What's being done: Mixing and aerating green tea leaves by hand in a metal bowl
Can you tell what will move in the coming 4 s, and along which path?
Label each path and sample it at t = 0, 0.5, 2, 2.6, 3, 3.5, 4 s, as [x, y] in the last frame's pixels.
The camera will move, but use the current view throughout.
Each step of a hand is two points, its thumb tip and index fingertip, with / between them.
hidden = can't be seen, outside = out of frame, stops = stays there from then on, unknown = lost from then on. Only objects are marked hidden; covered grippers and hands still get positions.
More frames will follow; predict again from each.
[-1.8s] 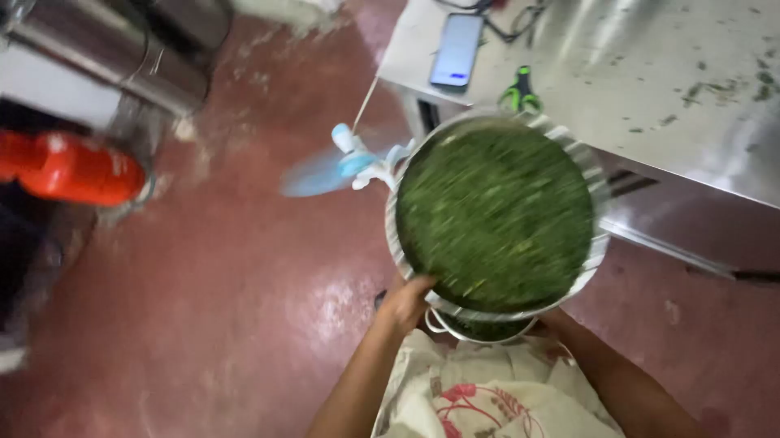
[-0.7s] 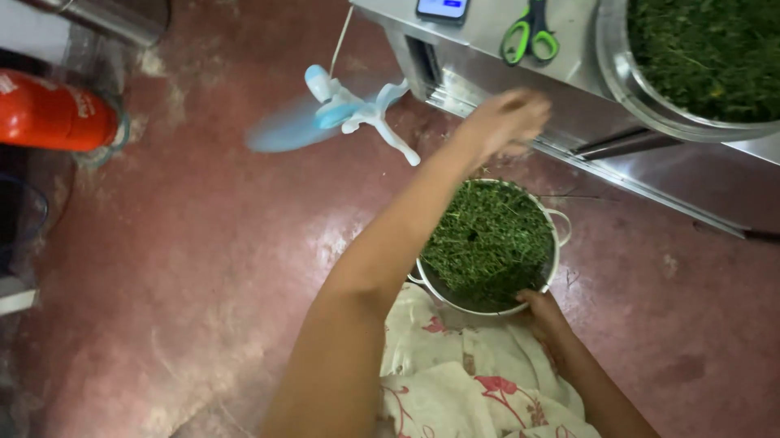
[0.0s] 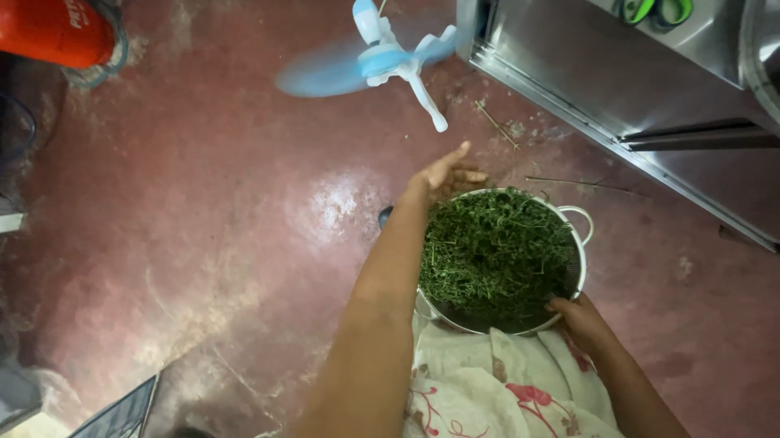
two-handled metal bowl: [501, 260] [480, 246] [446, 227] [444, 235] [452, 226] [442, 226] [410, 222]
pile of green tea leaves: [498, 255] [486, 244] [444, 233] [452, 237] [448, 238] [435, 231] [414, 225]
left hand: [466, 141]/[477, 165] [483, 219]/[489, 217] [449, 280]/[454, 270] [436, 227]/[422, 213] [417, 221]/[412, 207] [393, 236]/[399, 215] [409, 216]/[414, 199]
right hand: [549, 306]/[550, 293] [525, 293]/[526, 282] [492, 266]/[488, 249] [498, 266]/[494, 257] [499, 262]/[499, 257] [488, 258]/[486, 244] [451, 248]/[453, 237]

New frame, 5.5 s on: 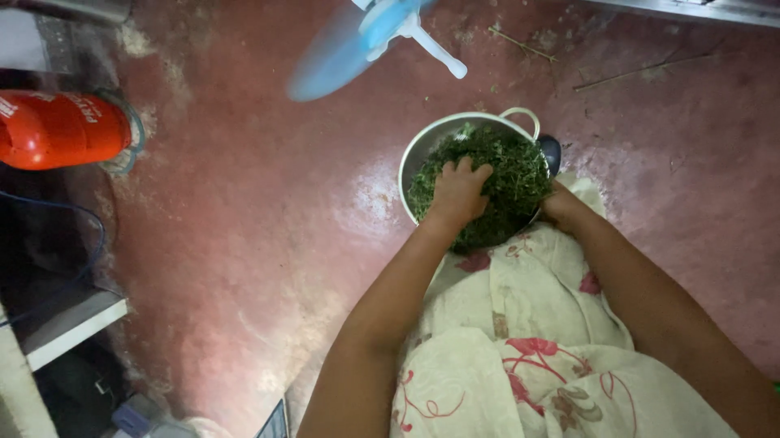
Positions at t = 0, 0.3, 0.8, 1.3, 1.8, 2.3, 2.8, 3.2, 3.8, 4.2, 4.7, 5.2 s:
two-handled metal bowl: [473, 183] [471, 179] [474, 172] [474, 173] [477, 171] [476, 174] [479, 164] [473, 173] [467, 169] [468, 175] [465, 179] [462, 176]
pile of green tea leaves: [487, 186] [478, 181] [490, 177] [482, 173] [485, 173] [484, 178] [485, 168] [480, 173] [478, 177] [472, 178] stops
left hand: [484, 197]/[489, 167] [474, 208]/[486, 192] [460, 185]/[479, 153] [464, 194]/[447, 165] [422, 192]/[433, 159] [447, 177]/[436, 160] [434, 171]/[430, 150] [465, 196]/[453, 165] [443, 192]/[436, 168] [424, 191]/[414, 158] [457, 182]/[464, 160] [450, 169]/[445, 150]

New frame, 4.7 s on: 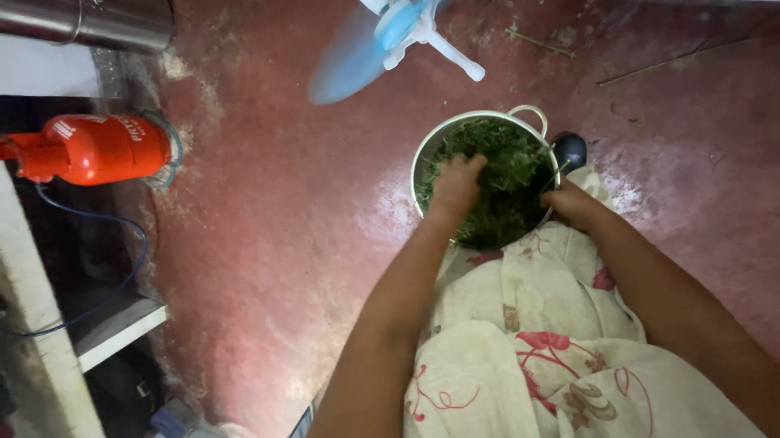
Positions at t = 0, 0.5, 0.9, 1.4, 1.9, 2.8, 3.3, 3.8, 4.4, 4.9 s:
pile of green tea leaves: [491, 179] [489, 180] [489, 181] [486, 176] [476, 171] [481, 181] [477, 174] [484, 182] [492, 177] [486, 180]
left hand: [476, 183]/[483, 161] [468, 169]/[463, 151] [448, 167]/[451, 141] [445, 194]/[457, 163] [486, 218]/[515, 184] [465, 188]/[474, 164] [518, 221]/[535, 198] [445, 198]/[446, 180] [495, 195]/[481, 174] [446, 198]/[450, 190]
right hand: [537, 205]/[536, 181] [532, 201]/[530, 180] [532, 206]/[529, 183] [537, 205]/[535, 180] [530, 204]/[530, 180] [533, 205]/[528, 186] [525, 202]/[520, 177] [532, 204]/[527, 183] [532, 205]/[528, 184] [534, 207]/[531, 189]

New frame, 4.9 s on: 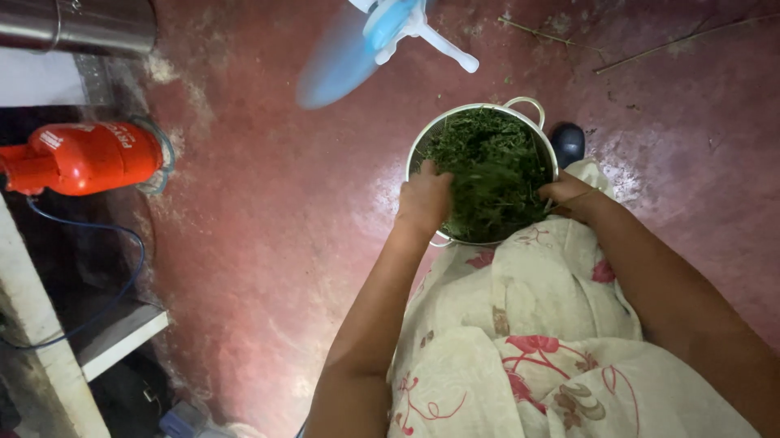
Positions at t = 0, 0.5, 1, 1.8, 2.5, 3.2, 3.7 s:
two-handled metal bowl: [481, 174] [479, 169] [477, 171] [491, 163] [560, 189] [597, 194] [598, 217]
pile of green tea leaves: [486, 174] [481, 171] [473, 171] [492, 166] [560, 189] [595, 199] [597, 219]
left hand: [446, 193]/[449, 185] [449, 197]/[448, 174] [457, 196]/[440, 166] [453, 215]/[410, 198] [593, 257]/[601, 244] [589, 262]/[574, 248] [604, 309]/[591, 313]
right hand: [535, 199]/[531, 180] [539, 208]/[528, 184] [534, 191]/[528, 174] [542, 191]/[554, 181] [641, 185]/[635, 183] [676, 235]/[665, 230] [732, 185]/[729, 186]

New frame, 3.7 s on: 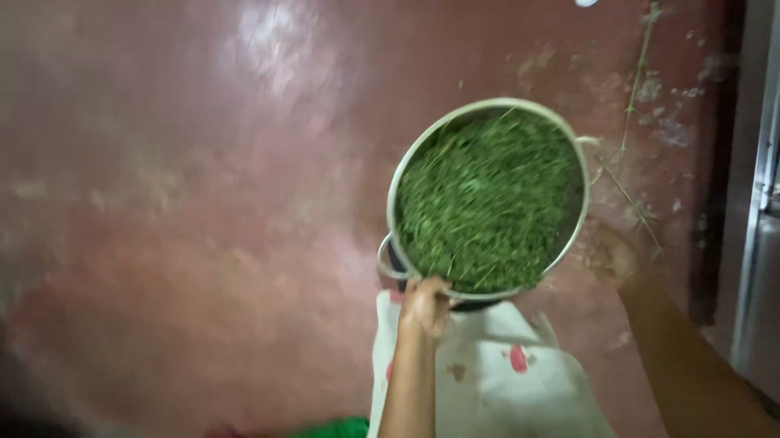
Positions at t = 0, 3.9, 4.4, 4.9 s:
two-handled metal bowl: [487, 200] [540, 109] [497, 92] [454, 88]
pile of green tea leaves: [486, 201] [539, 110] [496, 96] [454, 92]
left hand: [447, 285]/[434, 284] [546, 190]/[527, 156] [489, 155]/[489, 154] [440, 166]/[437, 140]

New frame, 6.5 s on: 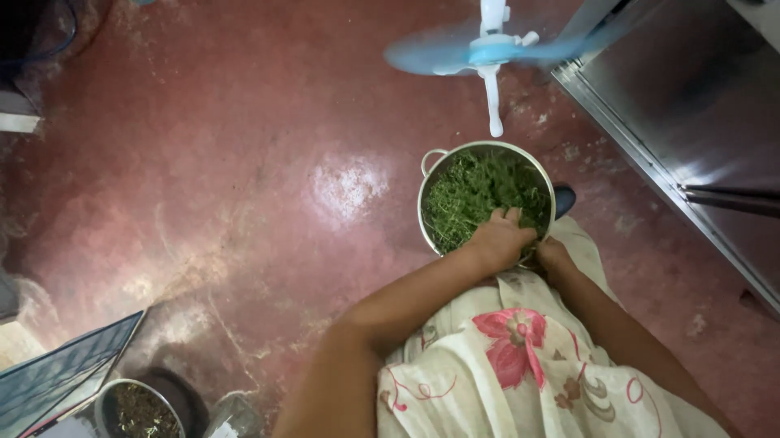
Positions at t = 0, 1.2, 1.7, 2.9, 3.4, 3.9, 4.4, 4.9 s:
two-handled metal bowl: [486, 204] [484, 208] [483, 205] [495, 200] [509, 216] [497, 216] [488, 208] [488, 209]
pile of green tea leaves: [481, 201] [490, 213] [489, 211] [497, 199] [509, 215] [497, 213] [488, 205] [487, 204]
thin green stem: hidden hidden hidden hidden hidden hidden [520, 253] [536, 252]
left hand: [525, 250]/[533, 241] [459, 226]/[482, 188] [483, 222]/[500, 188] [432, 208]/[416, 189] [443, 189]/[441, 180] [434, 216]/[433, 210] [430, 226]/[430, 224] [432, 229]/[431, 230]
right hand: [518, 238]/[524, 242] [531, 251]/[531, 241] [524, 249]/[525, 240] [526, 246]/[530, 243] [563, 241]/[567, 240] [562, 216]/[577, 196] [541, 248]/[547, 246] [588, 249]/[589, 246]

